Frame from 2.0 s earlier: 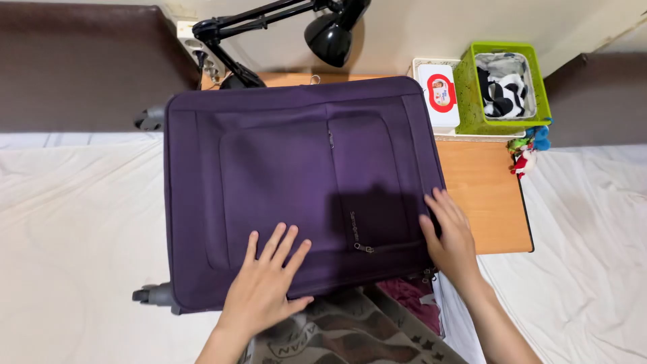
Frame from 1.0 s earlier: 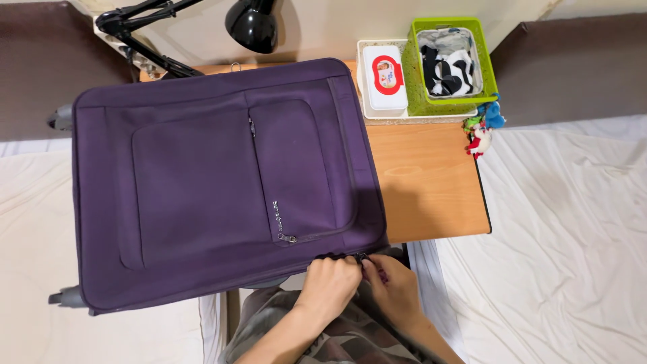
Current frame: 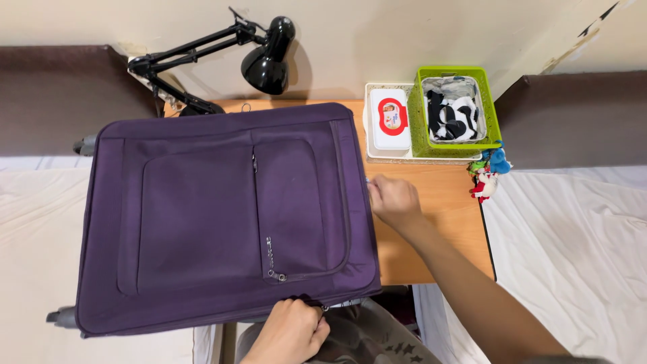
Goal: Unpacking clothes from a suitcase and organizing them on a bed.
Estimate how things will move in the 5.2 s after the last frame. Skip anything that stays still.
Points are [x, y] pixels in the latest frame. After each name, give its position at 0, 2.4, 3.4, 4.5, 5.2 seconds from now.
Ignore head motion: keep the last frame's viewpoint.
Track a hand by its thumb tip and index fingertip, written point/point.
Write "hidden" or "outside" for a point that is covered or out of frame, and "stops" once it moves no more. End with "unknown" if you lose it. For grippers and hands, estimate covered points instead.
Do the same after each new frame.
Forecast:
purple wheeled suitcase: [227, 217] [242, 213] [243, 209] [236, 203] [223, 196]
left hand: [322, 323]/[310, 329] [315, 306]/[309, 314] [234, 317]/[225, 328] [71, 313]/[63, 320] [56, 184]/[56, 186]
right hand: [370, 186]/[374, 188] [306, 111]/[305, 101] [302, 165]/[303, 135] [311, 143]/[330, 118] [304, 146]/[327, 119]

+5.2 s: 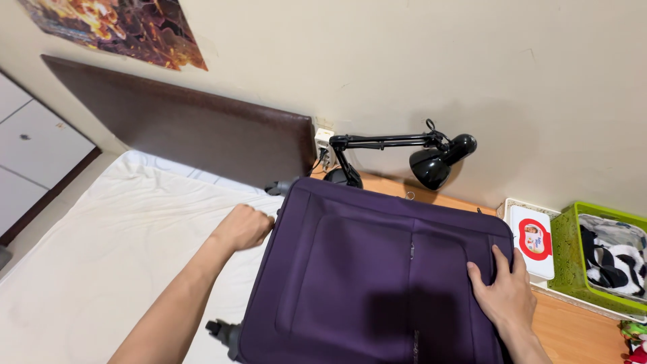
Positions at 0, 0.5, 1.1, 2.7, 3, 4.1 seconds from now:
purple wheeled suitcase: [376, 283] [361, 246] [374, 243] [501, 281] [414, 279] [389, 281]
left hand: [260, 227]/[258, 228] [282, 180]/[278, 180] [306, 176]/[306, 173] unknown
right hand: [470, 265]/[498, 246] [473, 271]/[500, 250] [474, 271]/[500, 250] [527, 299]/[535, 304] [541, 292]/[547, 304] outside

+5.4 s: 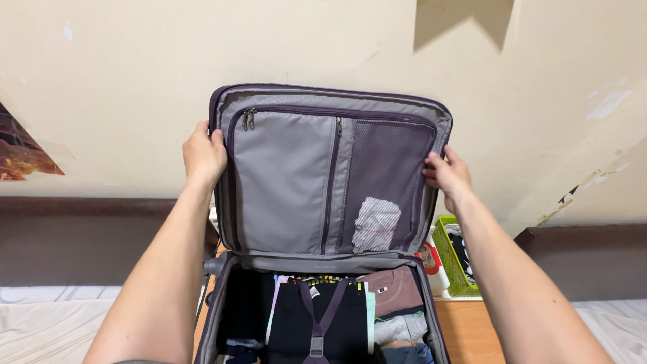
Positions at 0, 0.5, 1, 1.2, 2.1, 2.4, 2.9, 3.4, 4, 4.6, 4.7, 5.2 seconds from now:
purple wheeled suitcase: [323, 248] [327, 251] [320, 308] stops
folded shirt stack with black top: [318, 315] [318, 315] [318, 315] [318, 315] [318, 315] [318, 315] [318, 315] [318, 315] [318, 315] [318, 315] [318, 315] [315, 292]
left hand: [217, 129]/[211, 122] [280, 217]/[265, 185] [299, 329]/[299, 299] outside/[294, 362] [328, 323]/[326, 328] [321, 314]/[320, 318] [287, 317]/[282, 299] outside outside outside outside/[257, 344] [341, 327]/[347, 291]
right hand: [434, 153]/[446, 145] [406, 199]/[418, 177] [379, 280]/[381, 262] [382, 310]/[381, 295] [323, 331]/[320, 339] [318, 338]/[316, 346] outside outside/[336, 363] outside outside/[299, 362] outside/[304, 361] [358, 306]/[361, 302]

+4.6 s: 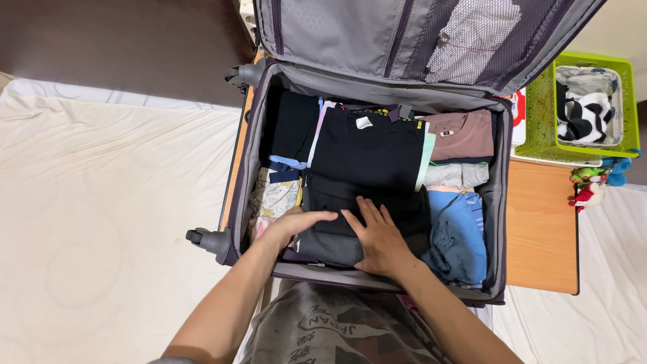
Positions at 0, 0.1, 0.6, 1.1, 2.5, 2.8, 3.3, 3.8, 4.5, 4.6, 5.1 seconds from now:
folded shirt stack with black top: [369, 150] [369, 150] [379, 141] [396, 120] [57, 124] [126, 174] [190, 226] [187, 238] stops
folded shirt stack with dark green top: hidden hidden hidden [388, 137] [388, 137] [388, 137] [388, 137] [388, 137] [379, 132] [379, 132] [371, 115]
left hand: [335, 217]/[325, 216] [337, 214]/[302, 185] [397, 185]/[414, 149] [391, 130]/[389, 102] [78, 149]/[62, 132] [133, 178]/[115, 178] [188, 236]/[177, 250] [126, 144]/[116, 126] [368, 174]/[365, 128] [360, 148]/[360, 121] [359, 133]/[358, 116]
right hand: [359, 265]/[346, 209] [360, 261]/[352, 209] [419, 168]/[422, 165] [432, 161]/[423, 162] [302, 131]/[297, 119] [310, 132]/[308, 122] [100, 177]/[102, 171] [363, 121]/[366, 113] [376, 139]/[381, 134] [385, 134]/[388, 127] [379, 162]/[380, 155]

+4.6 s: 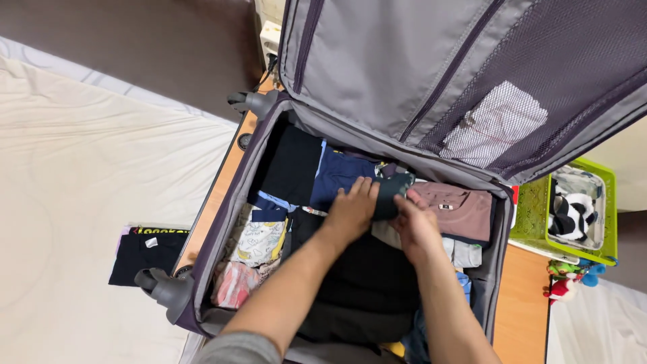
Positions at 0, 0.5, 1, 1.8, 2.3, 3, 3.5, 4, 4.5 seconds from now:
folded shirt stack with dark green top: [389, 196] [387, 179] [396, 197] [412, 216] [415, 228] [417, 240] [417, 242] [420, 126] [73, 219]
navy blue garment: [340, 177] [340, 177] [359, 183] [335, 175] [352, 175] [373, 185] [380, 187] [344, 179] outside
left hand: [368, 207]/[375, 182] [373, 196]/[374, 177] [352, 209]/[356, 177] [316, 178]/[317, 153] [341, 182]/[345, 162] [344, 183]/[346, 169] [360, 187]/[364, 172] [260, 215]/[255, 180] outside
right hand: [396, 201]/[398, 192] [382, 224]/[382, 215] [390, 207]/[390, 206] [436, 228]/[443, 211] [445, 246]/[445, 240] [446, 252]/[442, 244] [441, 255]/[436, 248] [396, 190]/[372, 168] [39, 241]/[45, 242]

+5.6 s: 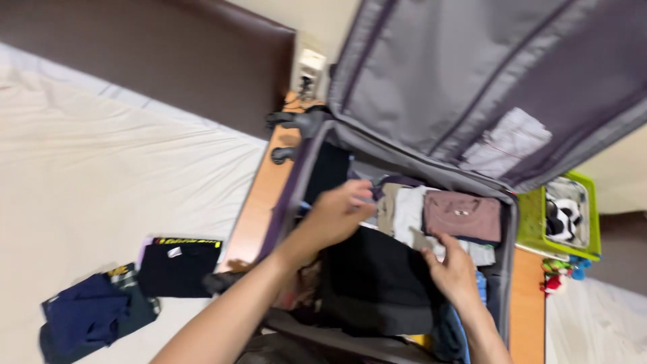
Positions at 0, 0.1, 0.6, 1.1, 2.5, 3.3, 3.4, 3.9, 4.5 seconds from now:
folded mauve, white and beige clothes stack: [450, 216] [449, 219] [449, 217] [477, 210] outside stops
folded dark gray garment: [376, 283] [376, 283] [376, 283] [376, 283] [376, 283] [386, 282] [383, 283] [381, 272] [363, 262]
left hand: [372, 210]/[368, 185] [400, 218]/[383, 203] [422, 223]/[410, 205] [480, 228]/[469, 198] outside [398, 260]/[395, 229] [396, 269]/[386, 228] [361, 276]/[354, 250] [317, 277]/[308, 268]
right hand: [422, 251]/[429, 231] [444, 254]/[455, 224] [453, 247]/[465, 206] [450, 251]/[500, 207] outside [439, 300]/[441, 272] [414, 332]/[411, 288] [396, 314]/[383, 263] [388, 310]/[380, 251]

